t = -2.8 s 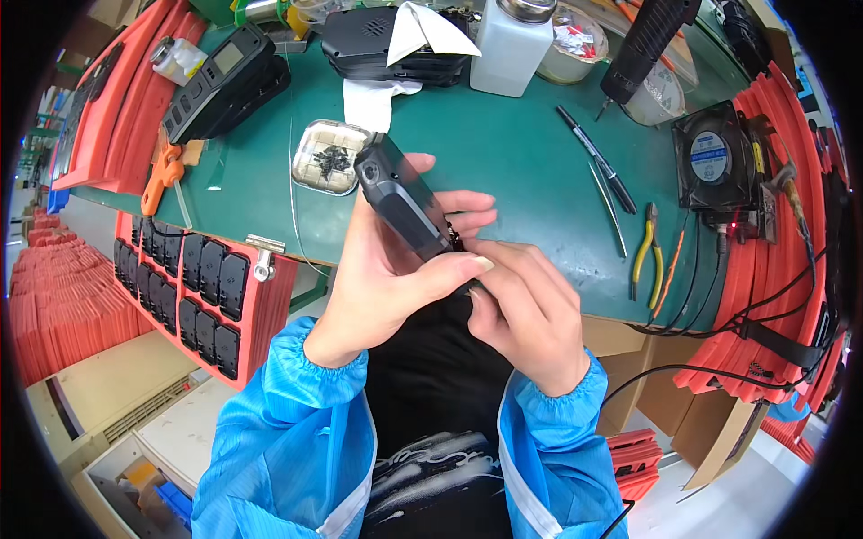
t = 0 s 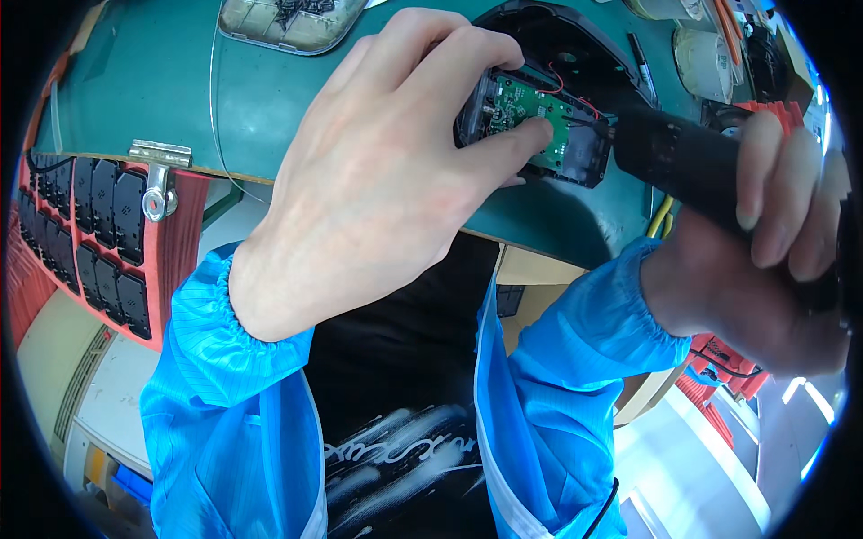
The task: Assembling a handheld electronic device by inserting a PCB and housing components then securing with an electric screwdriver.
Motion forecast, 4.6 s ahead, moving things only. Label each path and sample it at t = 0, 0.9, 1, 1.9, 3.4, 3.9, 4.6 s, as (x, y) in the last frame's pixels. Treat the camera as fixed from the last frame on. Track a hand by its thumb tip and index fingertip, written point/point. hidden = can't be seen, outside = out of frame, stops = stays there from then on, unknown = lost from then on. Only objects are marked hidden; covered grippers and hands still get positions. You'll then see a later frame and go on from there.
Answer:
black electric screwdriver: hidden (696, 211) (696, 212) (696, 208) (782, 219) (778, 94) (779, 62)
left hand: (479, 177)/(545, 148) (491, 172)/(554, 141) (490, 176)/(554, 141) (481, 167)/(534, 131) (476, 173)/(535, 124) (465, 170)/(516, 79) (466, 165)/(480, 105)

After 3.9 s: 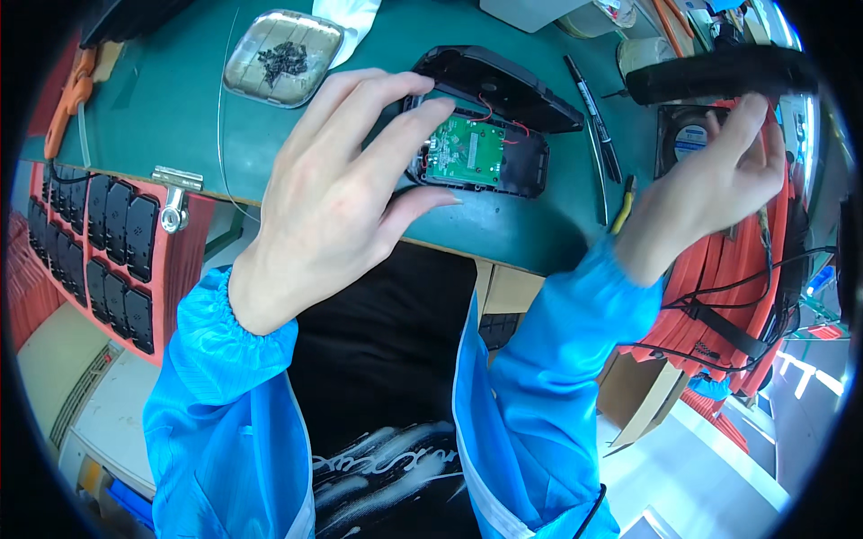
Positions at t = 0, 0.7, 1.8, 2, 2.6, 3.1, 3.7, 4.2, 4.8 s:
black handheld electronic device: (483, 146) (490, 153) (460, 136) (450, 140) (423, 149) (416, 117) (408, 111) (428, 116) (461, 143)
black electric screwdriver: (715, 74) (678, 66) stops
green battery test plug with wires: hidden hidden hidden hidden hidden (395, 308) (421, 185) (414, 214) hidden
left hand: (421, 193)/(449, 112) (422, 188)/(424, 137) (504, 160)/(486, 95) (482, 139)/(492, 103) (431, 140)/(456, 108) (380, 73)/(452, 77) (386, 88)/(442, 68) (430, 130)/(451, 77) (453, 133)/(457, 72)
right hand: (736, 94)/(730, 92) (523, 173)/(552, 168) (460, 305)/(476, 276) (472, 230)/(478, 218) (459, 238)/(466, 225) (403, 356)/(415, 321) (413, 224)/(442, 191) (410, 242)/(434, 205) (415, 214)/(464, 160)

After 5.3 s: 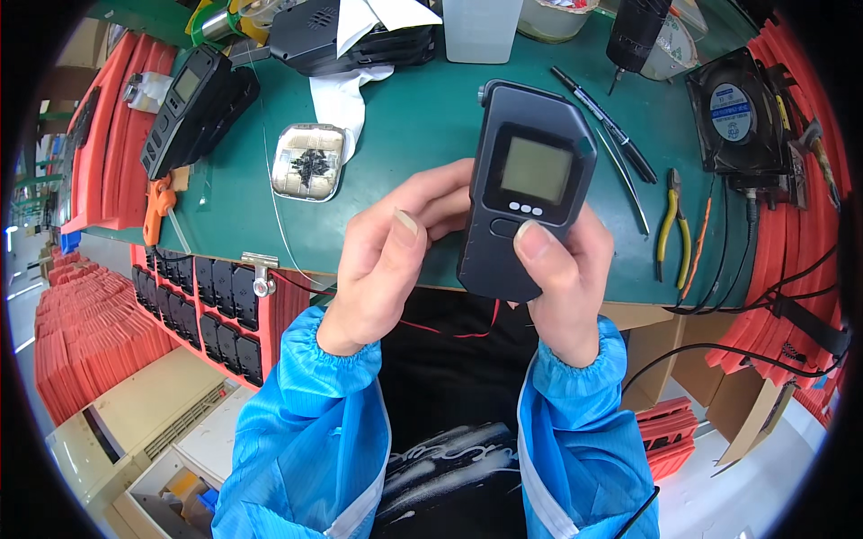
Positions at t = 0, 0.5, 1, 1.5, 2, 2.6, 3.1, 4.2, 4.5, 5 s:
black handheld electronic device: (526, 191) (516, 199) (518, 200) (518, 199) (518, 201) (487, 209) (497, 221) (424, 232) (456, 292) (369, 235)
left hand: (405, 219)/(474, 162) (422, 219)/(470, 161) (435, 229)/(472, 162) (434, 232)/(471, 163) unknown
right hand: (518, 228)/(502, 182) (506, 238)/(490, 193) (509, 240)/(494, 193) (502, 241)/(492, 192) (502, 245)/(495, 194) (481, 251)/(481, 197) (479, 266)/(480, 206) (425, 294)/(442, 238) (446, 329)/(464, 273) (512, 358)/(522, 339)

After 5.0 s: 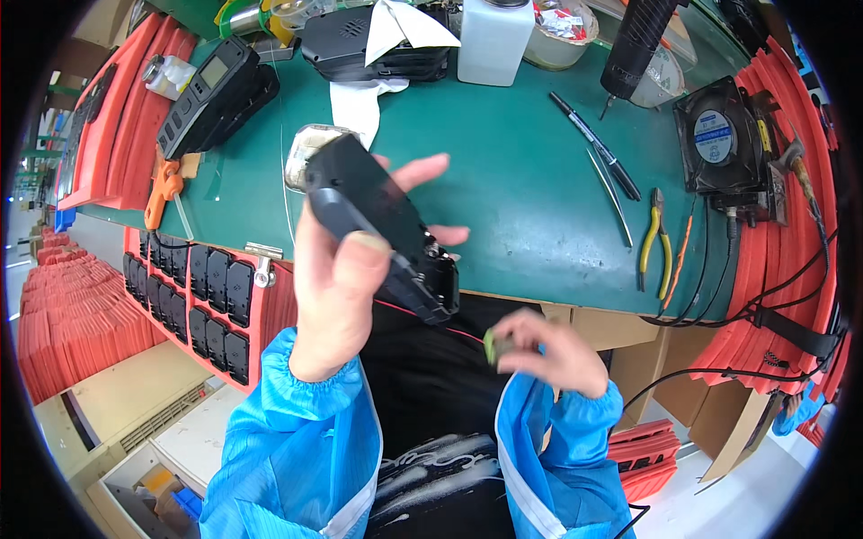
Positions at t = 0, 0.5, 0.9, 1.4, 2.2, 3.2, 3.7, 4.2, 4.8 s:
black handheld electronic device: (384, 226) (417, 218) (409, 224) (431, 222) (457, 233) (477, 220) (475, 219) (472, 217) (435, 213)
black electric screwdriver: (638, 43) (638, 43) (638, 43) (638, 43) (638, 43) (638, 43) (638, 43) (724, 99) (334, 74)
left hand: (376, 228)/(377, 154) (458, 248)/(409, 151) (452, 252)/(408, 157) (474, 275)/(417, 165) (428, 262)/(393, 174) (458, 266)/(440, 192) (445, 257)/(429, 196) (459, 263)/(443, 192) (433, 269)/(405, 217)
right hand: (500, 364)/(510, 347) (488, 333)/(479, 322) (486, 297)/(474, 271) (489, 292)/(492, 267) (528, 226)/(537, 200) (553, 188)/(558, 161) (673, 20)/(701, 16) unknown

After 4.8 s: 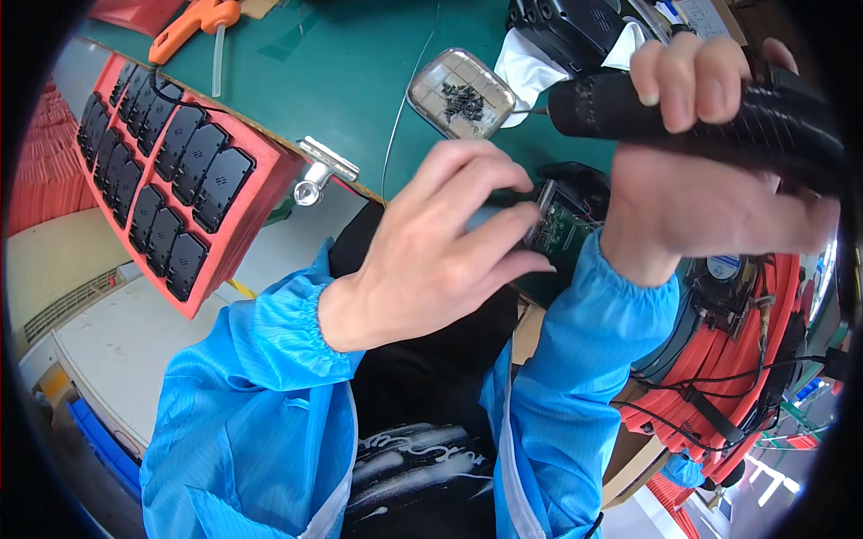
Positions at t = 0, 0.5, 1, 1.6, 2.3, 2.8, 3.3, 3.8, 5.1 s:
black handheld electronic device: (566, 222) (566, 222) (585, 232) (588, 238) (578, 224) (606, 260) (589, 255) (604, 240) (595, 268)
black electric screwdriver: (688, 115) (714, 164) (756, 211) (757, 173) stops
left hand: (516, 265)/(536, 211) (482, 229)/(489, 188) (512, 260)/(536, 214) (520, 259)/(550, 205) (504, 266)/(521, 204) (582, 318)/(597, 202) (583, 301)/(579, 212) (602, 297)/(592, 161) (607, 313)/(579, 187)

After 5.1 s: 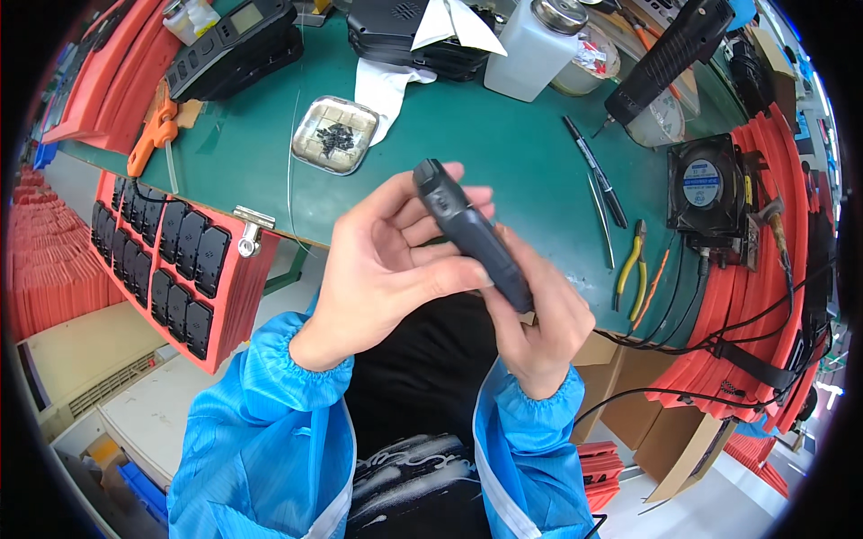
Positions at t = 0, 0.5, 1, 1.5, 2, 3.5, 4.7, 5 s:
black handheld electronic device: (472, 236) (485, 262) (494, 217) (498, 216) hidden (455, 211) (469, 206) (478, 211)
black electric screwdriver: (663, 61) (663, 61) (663, 61) (695, 126) (359, 10) (523, 218) (480, 135) (430, 117)
left hand: (485, 277)/(454, 166) (452, 294)/(475, 216) (475, 245)/(493, 174) (475, 249)/(493, 180) (463, 251)/(473, 211) (440, 211)/(439, 193) (450, 243)/(450, 193) (458, 257)/(471, 200)
right hand: (478, 284)/(508, 235) (507, 289)/(525, 238) (677, 42)/(730, 55) unknown

